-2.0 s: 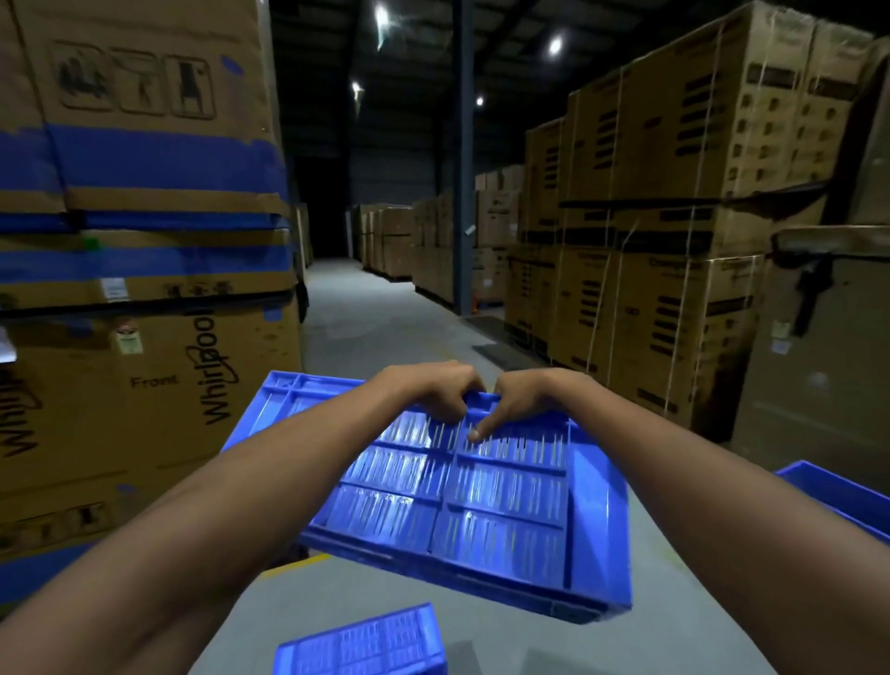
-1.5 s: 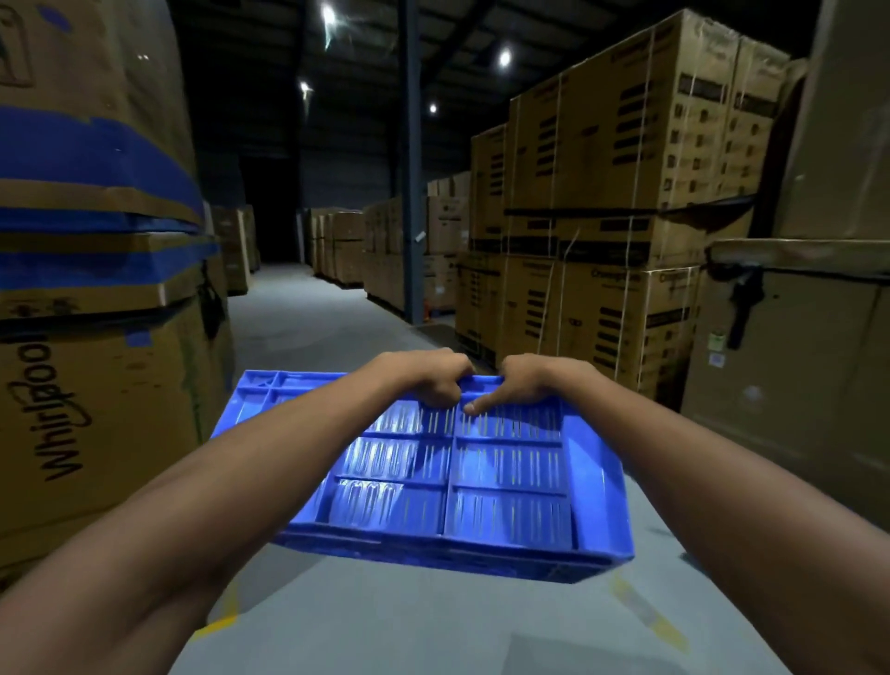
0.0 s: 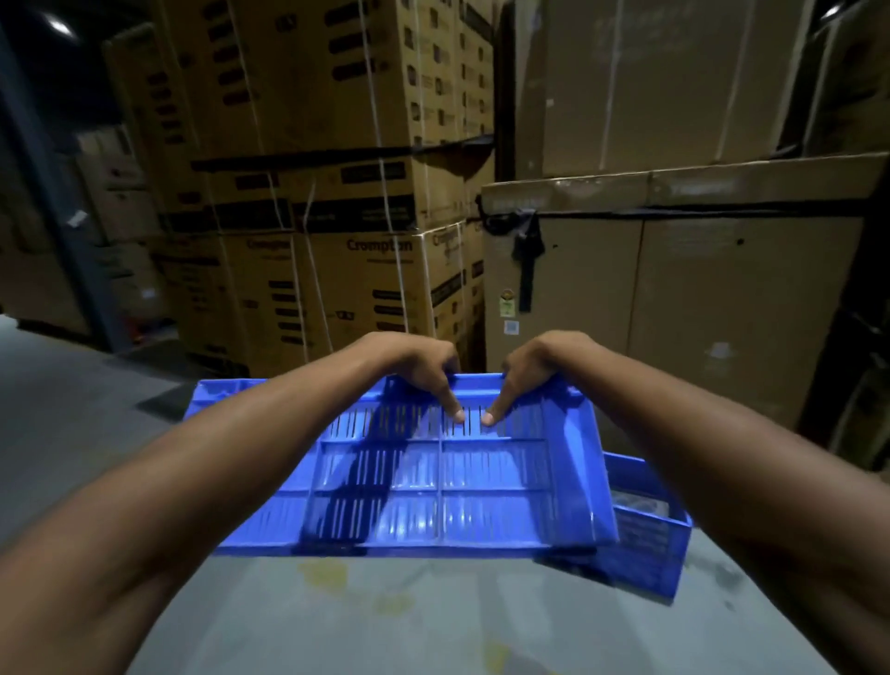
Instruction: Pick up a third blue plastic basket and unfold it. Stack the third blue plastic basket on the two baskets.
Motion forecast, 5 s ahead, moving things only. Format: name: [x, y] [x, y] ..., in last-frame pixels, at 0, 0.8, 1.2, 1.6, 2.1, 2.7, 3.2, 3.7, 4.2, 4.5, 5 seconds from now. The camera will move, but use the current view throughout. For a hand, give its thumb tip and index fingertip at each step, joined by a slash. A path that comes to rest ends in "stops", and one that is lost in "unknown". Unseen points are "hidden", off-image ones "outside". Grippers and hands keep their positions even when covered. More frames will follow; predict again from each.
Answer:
blue plastic folding basket: [396, 466] [467, 337] [492, 378] [502, 428] [506, 443] [518, 446] [544, 450] [569, 454] [596, 460] [615, 463] [619, 467]
left hand: [466, 421]/[449, 402] [504, 343]/[499, 333] [524, 391]/[522, 383] [531, 445]/[529, 438] [533, 461]/[533, 453] [546, 460]/[546, 453] [572, 466]/[571, 457] [600, 472]/[599, 462] [629, 477]/[628, 467] [650, 483]/[649, 472] [647, 474]/[644, 470]
right hand: [485, 428]/[511, 408] [512, 341]/[526, 332] [529, 391]/[541, 387] [537, 445]/[545, 440] [539, 463]/[546, 458] [551, 461]/[561, 457] [577, 467]/[590, 464] [605, 472]/[618, 470] [635, 478]/[650, 476] [657, 483]/[672, 480] [653, 469]/[664, 473]

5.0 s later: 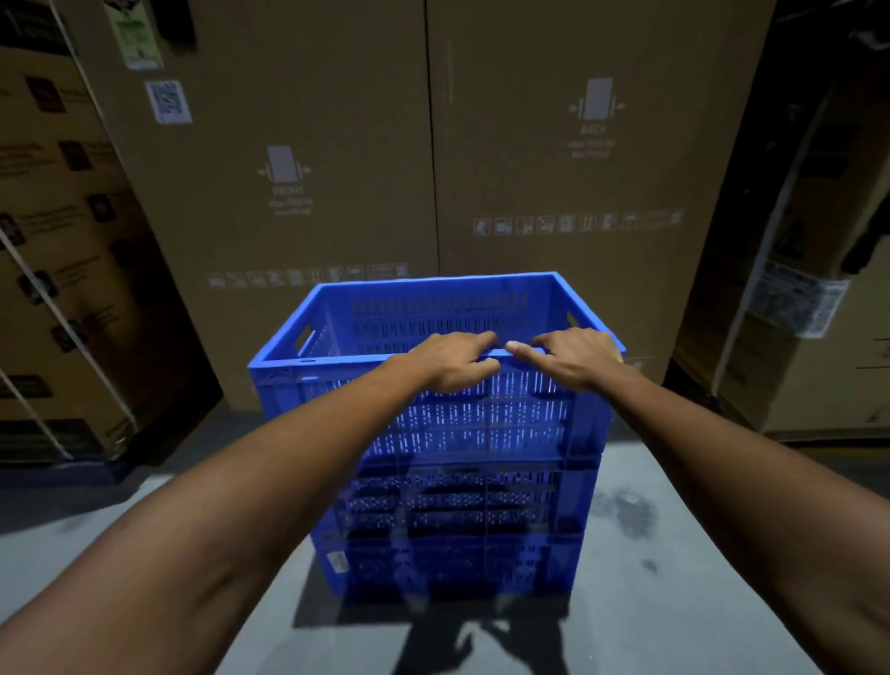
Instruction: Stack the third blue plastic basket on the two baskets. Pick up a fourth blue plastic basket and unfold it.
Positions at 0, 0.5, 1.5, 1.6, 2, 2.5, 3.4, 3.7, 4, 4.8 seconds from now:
left hand: [496, 363]/[489, 357] [414, 339]/[399, 357] [416, 351]/[401, 312] [404, 329]/[392, 287] [299, 52]/[303, 53] unknown
right hand: [510, 343]/[531, 356] [460, 339]/[483, 358] [412, 372]/[449, 322] [399, 347]/[442, 298] [283, 31]/[377, 21] unknown

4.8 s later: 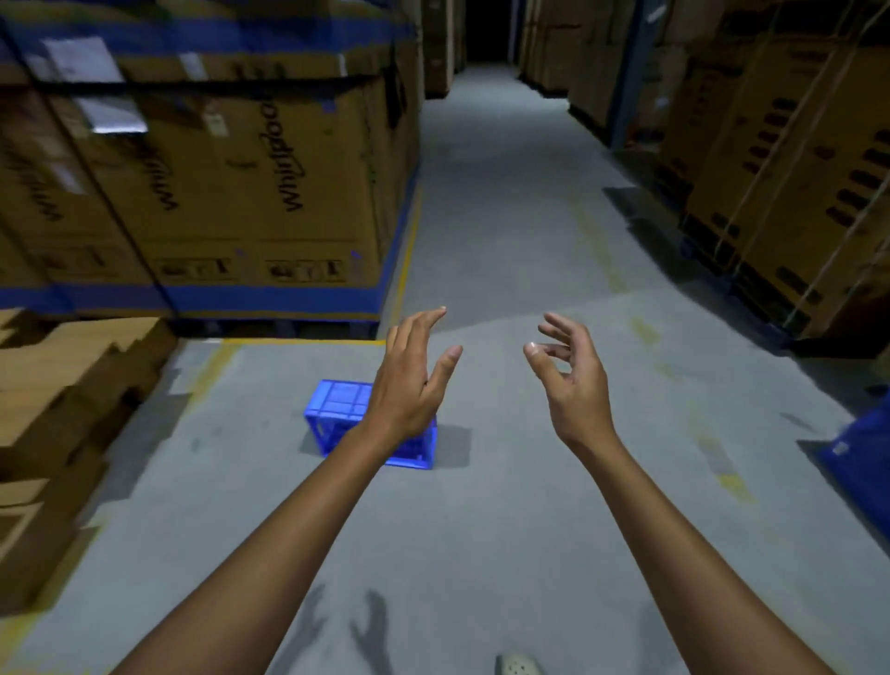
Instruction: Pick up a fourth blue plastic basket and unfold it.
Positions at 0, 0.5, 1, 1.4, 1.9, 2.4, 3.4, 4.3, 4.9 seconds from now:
blue plastic folding basket: [370, 423] [370, 423] [370, 423] [370, 423] [370, 423] [390, 426] [359, 401] [350, 243] [520, 211]
left hand: [456, 344]/[445, 312] [313, 319]/[303, 284] [329, 284]/[327, 267] [351, 353]/[350, 342] [374, 428]/[377, 404] [354, 410]/[342, 404] [362, 362]/[360, 352] [348, 195]/[350, 179] [539, 169]/[519, 152]
right hand: [529, 346]/[543, 317] [368, 307]/[384, 280] [355, 283]/[367, 267] [362, 353]/[372, 338] [378, 431]/[379, 405] [372, 427]/[377, 412] [377, 385]/[377, 344] [353, 209]/[372, 206] [542, 185]/[560, 184]

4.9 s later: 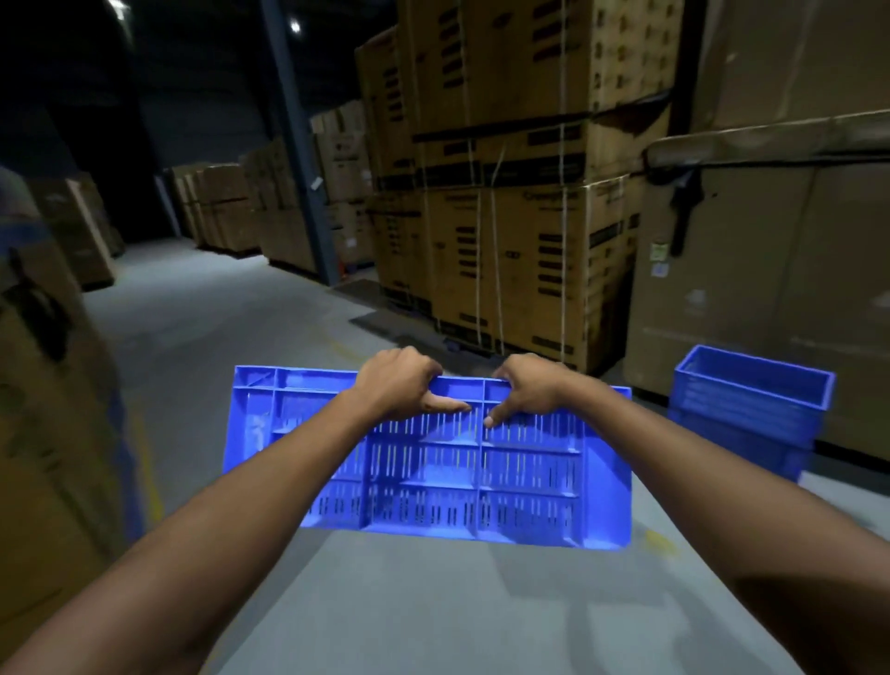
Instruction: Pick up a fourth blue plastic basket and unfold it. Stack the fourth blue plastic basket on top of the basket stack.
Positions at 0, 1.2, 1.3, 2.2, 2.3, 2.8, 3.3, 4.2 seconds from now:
blue plastic folding basket: [428, 457] [568, 270] [581, 266] [626, 250] [625, 250] [640, 277] [650, 321] [658, 324]
left hand: [470, 408]/[416, 392] [599, 251]/[578, 240] [610, 250]/[590, 240] [641, 262]/[641, 254] [638, 263]/[639, 256] [650, 292]/[651, 289] [656, 336]/[659, 335] [666, 337]/[668, 335]
right hand: [482, 426]/[497, 410] [611, 267]/[623, 264] [620, 261]/[633, 259] [659, 263]/[669, 254] [654, 264]/[664, 257] [661, 295]/[668, 292] [672, 339]/[674, 339] [681, 339]/[684, 338]

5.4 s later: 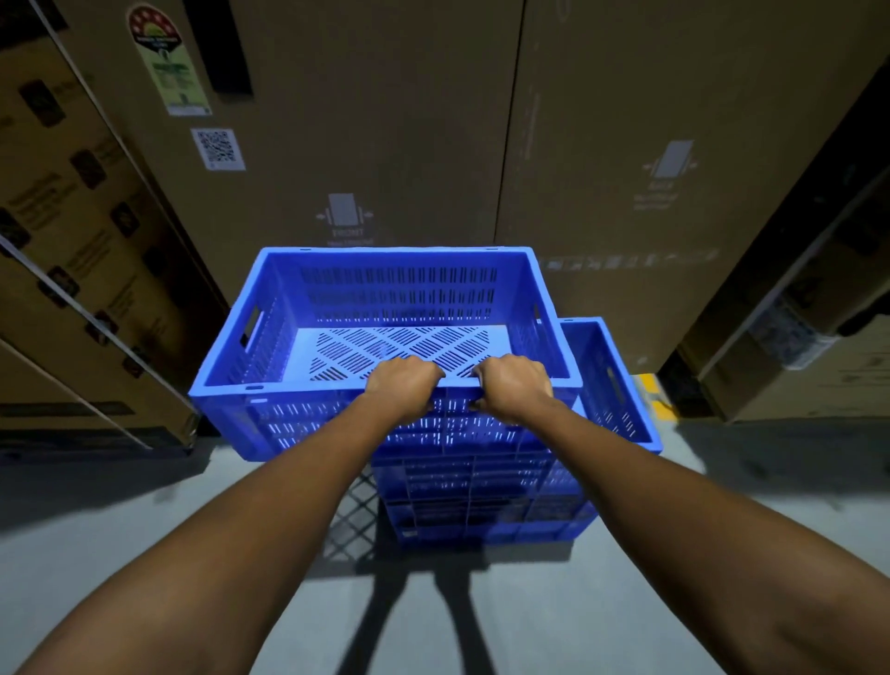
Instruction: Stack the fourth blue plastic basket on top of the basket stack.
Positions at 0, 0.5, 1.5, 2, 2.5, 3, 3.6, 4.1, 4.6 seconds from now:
blue plastic folding basket: [389, 351] [467, 348] [532, 351] [524, 345] [523, 344] [527, 351] [526, 345] [513, 351] [533, 351]
left hand: [428, 397]/[433, 382] [498, 389]/[508, 376] [583, 380]/[539, 383] [516, 366]/[470, 381] [476, 358]/[460, 371] [391, 362]/[384, 327] [494, 350]/[479, 325] [642, 352]/[623, 321] [650, 353]/[623, 312]
right hand: [468, 401]/[486, 389] [545, 396]/[555, 376] [589, 374]/[603, 391] [548, 367]/[569, 384] [515, 372]/[522, 379] [403, 369]/[424, 383] [495, 356]/[502, 369] [642, 353]/[655, 317] [647, 356]/[654, 327]

